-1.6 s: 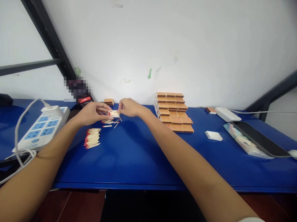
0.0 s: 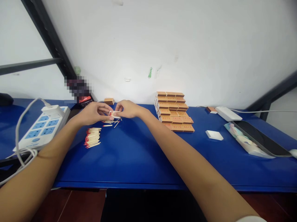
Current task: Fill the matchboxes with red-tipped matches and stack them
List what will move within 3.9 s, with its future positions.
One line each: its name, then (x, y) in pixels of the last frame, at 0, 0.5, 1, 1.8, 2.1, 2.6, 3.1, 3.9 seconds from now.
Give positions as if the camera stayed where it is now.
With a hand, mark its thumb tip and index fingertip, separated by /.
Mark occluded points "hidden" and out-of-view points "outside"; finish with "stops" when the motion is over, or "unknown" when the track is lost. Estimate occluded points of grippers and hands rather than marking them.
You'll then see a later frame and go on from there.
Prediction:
open matchbox tray with matches: (114, 115) (115, 116) (115, 115) (113, 114) (109, 110) (107, 108) (107, 109) (109, 113)
small bunch of red-tipped matches: (108, 121) (108, 121) (108, 121) (108, 121) (108, 121) (108, 121) (109, 117) (110, 111)
left hand: (116, 121)/(113, 113) (116, 122)/(114, 114) (116, 122)/(114, 114) (114, 119)/(111, 112) (112, 114)/(105, 109) (109, 113)/(104, 108) (110, 113)/(104, 109) (110, 118)/(106, 112)
right hand: (113, 116)/(117, 114) (113, 116)/(116, 115) (112, 116)/(117, 115) (114, 112)/(117, 112) (118, 123)/(117, 121) (106, 125)/(108, 122) (106, 125)/(109, 123) (112, 113)/(114, 113)

